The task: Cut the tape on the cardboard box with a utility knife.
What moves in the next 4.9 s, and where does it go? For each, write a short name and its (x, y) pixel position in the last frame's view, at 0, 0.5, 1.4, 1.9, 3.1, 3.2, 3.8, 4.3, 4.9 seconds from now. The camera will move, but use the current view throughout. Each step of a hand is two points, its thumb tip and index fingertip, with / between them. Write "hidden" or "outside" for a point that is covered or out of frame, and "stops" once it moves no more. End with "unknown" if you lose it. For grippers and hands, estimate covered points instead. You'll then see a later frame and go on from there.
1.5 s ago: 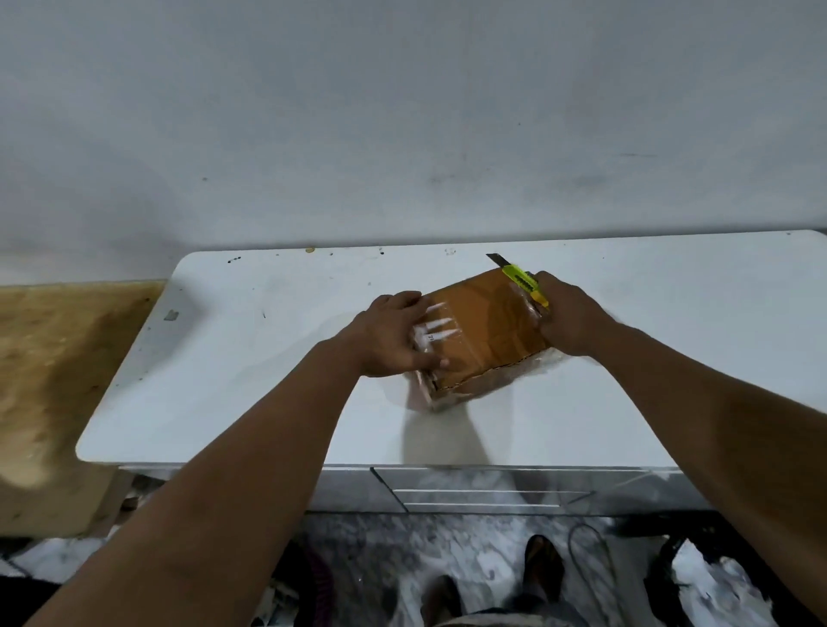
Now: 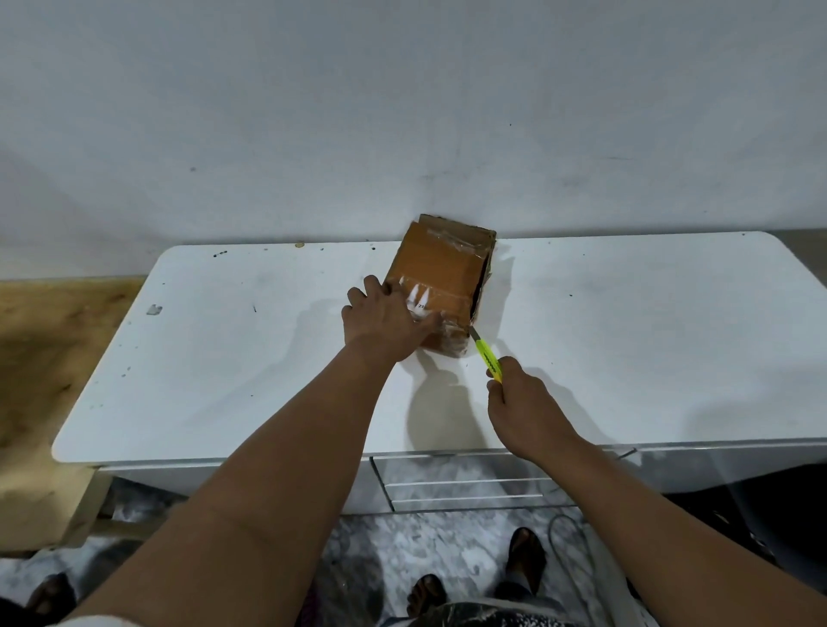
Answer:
taped brown cardboard box: (441, 281) (441, 281) (458, 290) (441, 298) (427, 298) stops
yellow-green utility knife: (487, 356) (479, 378) (521, 341) (525, 332) (494, 380) (494, 380) (569, 373) (569, 354) (566, 351)
left hand: (441, 310)/(391, 289) (438, 312)/(392, 287) (428, 323)/(440, 335) (454, 327)/(456, 324) (456, 318)/(451, 315) (457, 316)/(453, 313) (458, 317)/(454, 315) (460, 323)/(454, 322) (466, 327)/(453, 323)
right hand: (492, 381)/(495, 382) (487, 405)/(491, 406) (511, 375)/(505, 361) (519, 359)/(517, 363) (498, 410)/(500, 409) (498, 410)/(500, 407) (565, 346)/(550, 362) (567, 352)/(552, 348) (565, 342)/(561, 330)

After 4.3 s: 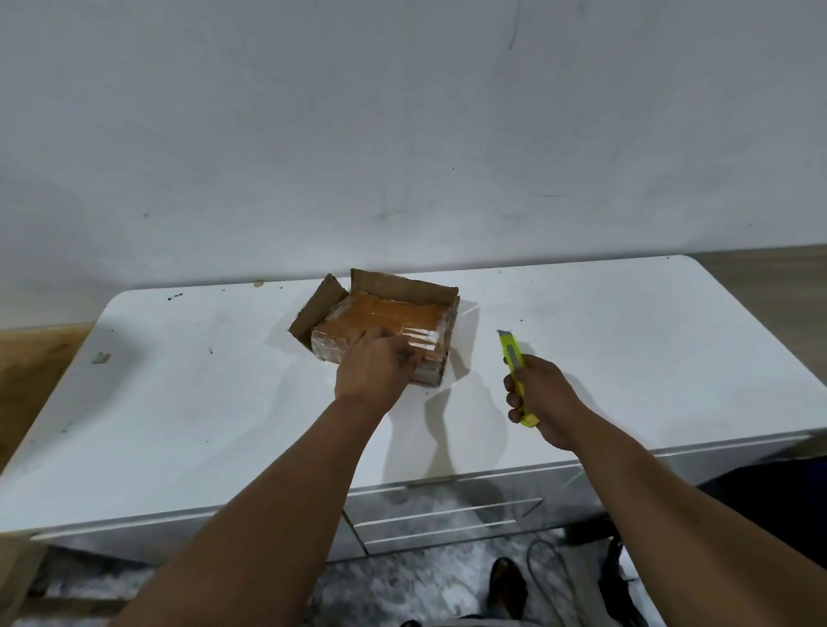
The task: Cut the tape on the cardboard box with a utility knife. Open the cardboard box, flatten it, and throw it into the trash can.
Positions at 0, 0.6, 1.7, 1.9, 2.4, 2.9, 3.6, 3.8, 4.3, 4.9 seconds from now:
taped brown cardboard box: (382, 328) (386, 327) (397, 325) (394, 323) (399, 339) (390, 364) (388, 363) (396, 374) (394, 359) (390, 354)
yellow-green utility knife: (518, 376) (516, 374) (523, 357) stops
left hand: (416, 353)/(411, 352) (422, 357)/(410, 353) (445, 364)/(408, 357) (440, 365)/(404, 355) (370, 386)/(349, 346) (331, 362)/(311, 339) (347, 366)/(320, 317) (354, 407)/(313, 325) (347, 416)/(316, 324) (334, 391)/(318, 318)
right hand: (517, 374)/(503, 371) (516, 365)/(512, 353) (470, 312)/(459, 282) (459, 315)/(449, 302) (433, 373)/(441, 340) (370, 440)/(375, 421) (406, 368)/(397, 335) (417, 410)/(391, 340) (411, 366)/(400, 344) (423, 348)/(418, 333)

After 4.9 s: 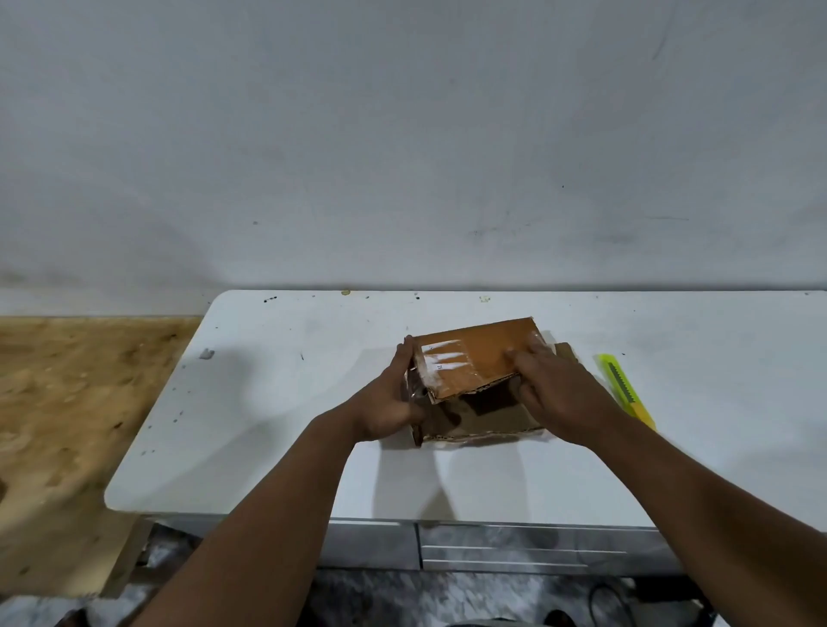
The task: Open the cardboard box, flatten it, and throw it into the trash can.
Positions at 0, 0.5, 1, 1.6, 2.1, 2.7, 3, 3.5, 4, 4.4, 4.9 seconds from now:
taped brown cardboard box: (485, 380) (491, 365) (503, 362) (506, 355) (507, 359) (507, 361) (498, 354) stops
left hand: (424, 413)/(410, 335) (449, 384)/(426, 347) (465, 372)/(458, 344) (489, 400)/(452, 336) (464, 371)/(454, 337) (433, 369)/(432, 324) (446, 366)/(432, 326) (436, 374)/(425, 328) (446, 355)/(424, 325) (422, 343)/(429, 375) (428, 346)/(411, 326)
right hand: (523, 379)/(513, 360) (557, 357)/(536, 342) (552, 347)/(569, 325) (507, 344)/(496, 335) (497, 373)/(496, 339) (479, 372)/(472, 364) (470, 366)/(465, 367) (491, 374)/(480, 370) (488, 378)/(475, 374) (487, 374)/(470, 364) (474, 359)/(464, 358)

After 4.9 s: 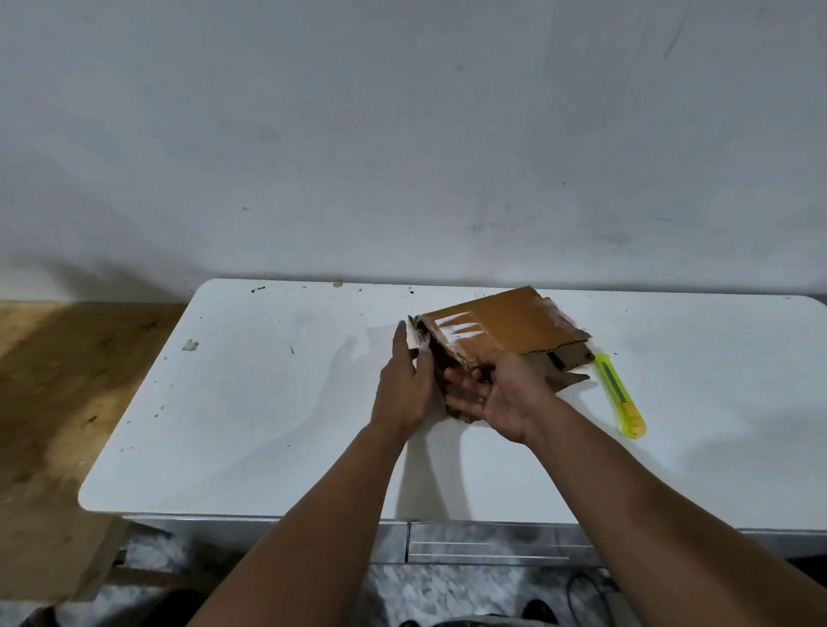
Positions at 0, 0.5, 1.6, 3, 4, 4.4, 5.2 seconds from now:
taped brown cardboard box: (500, 349) (484, 350) (461, 364) (468, 383) stops
left hand: (424, 343)/(406, 322) (379, 376)/(386, 357) (396, 391)/(370, 355) (392, 389)/(387, 402) (424, 375)/(424, 362) (423, 366)/(424, 371) (485, 383)/(474, 346)
right hand: (472, 358)/(461, 356) (483, 341)/(511, 319) (472, 363)/(472, 367) (457, 399)/(458, 355) (497, 464)/(488, 382) (493, 405)/(496, 358) (500, 404)/(496, 374)

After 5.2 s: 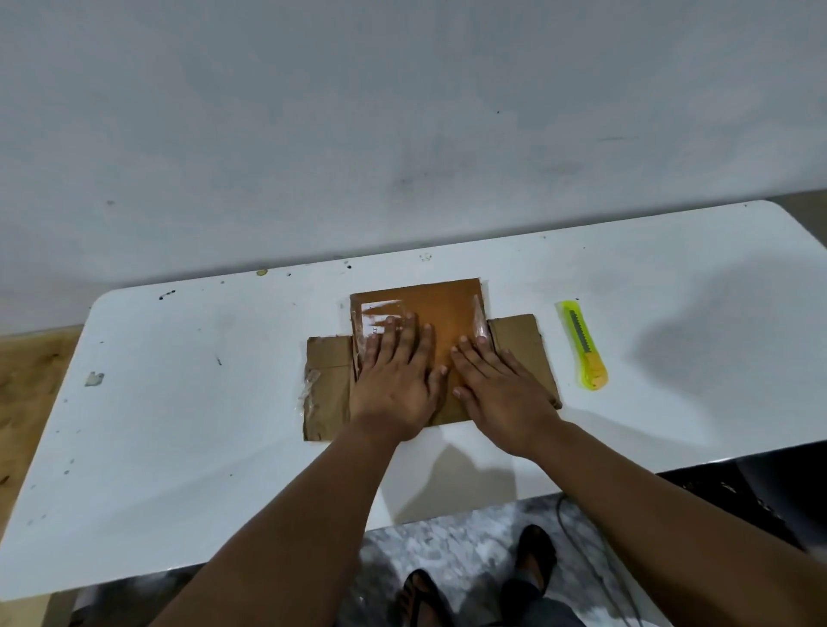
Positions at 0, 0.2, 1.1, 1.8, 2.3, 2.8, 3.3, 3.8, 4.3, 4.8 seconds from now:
taped brown cardboard box: (423, 357) (422, 356) (416, 356) (414, 357) (416, 359) (422, 355) (420, 352) (446, 320) (778, 286) outside
left hand: (441, 361)/(426, 320) (442, 361)/(427, 319) (443, 361)/(438, 320) (397, 357)/(387, 328) (319, 354)/(342, 362) (392, 380)/(358, 357) (393, 383)/(355, 374) (432, 351)/(384, 334) (713, 303)/(657, 251) outside
right hand: (459, 384)/(453, 347) (494, 381)/(487, 344) (481, 380)/(471, 332) (482, 380)/(471, 335) (478, 378)/(471, 327) (481, 381)/(466, 338) (474, 374)/(466, 335) (516, 358)/(504, 300) outside outside

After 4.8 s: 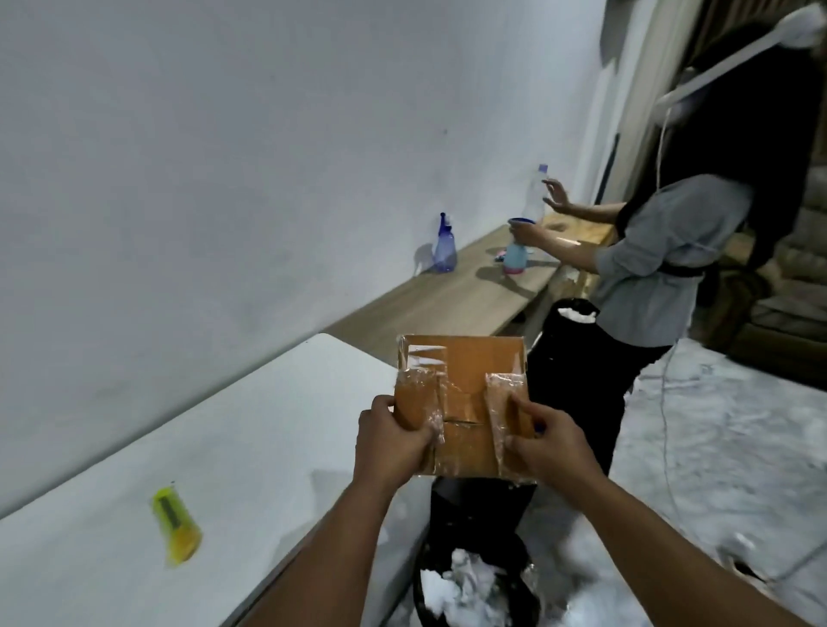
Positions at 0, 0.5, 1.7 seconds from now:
taped brown cardboard box: (464, 407) (497, 490) (465, 590)
left hand: (443, 422)/(406, 400) (480, 495)/(452, 478) (441, 574)/(442, 569)
right hand: (507, 437)/(511, 392) (531, 522)/(536, 492) (495, 618)/outside

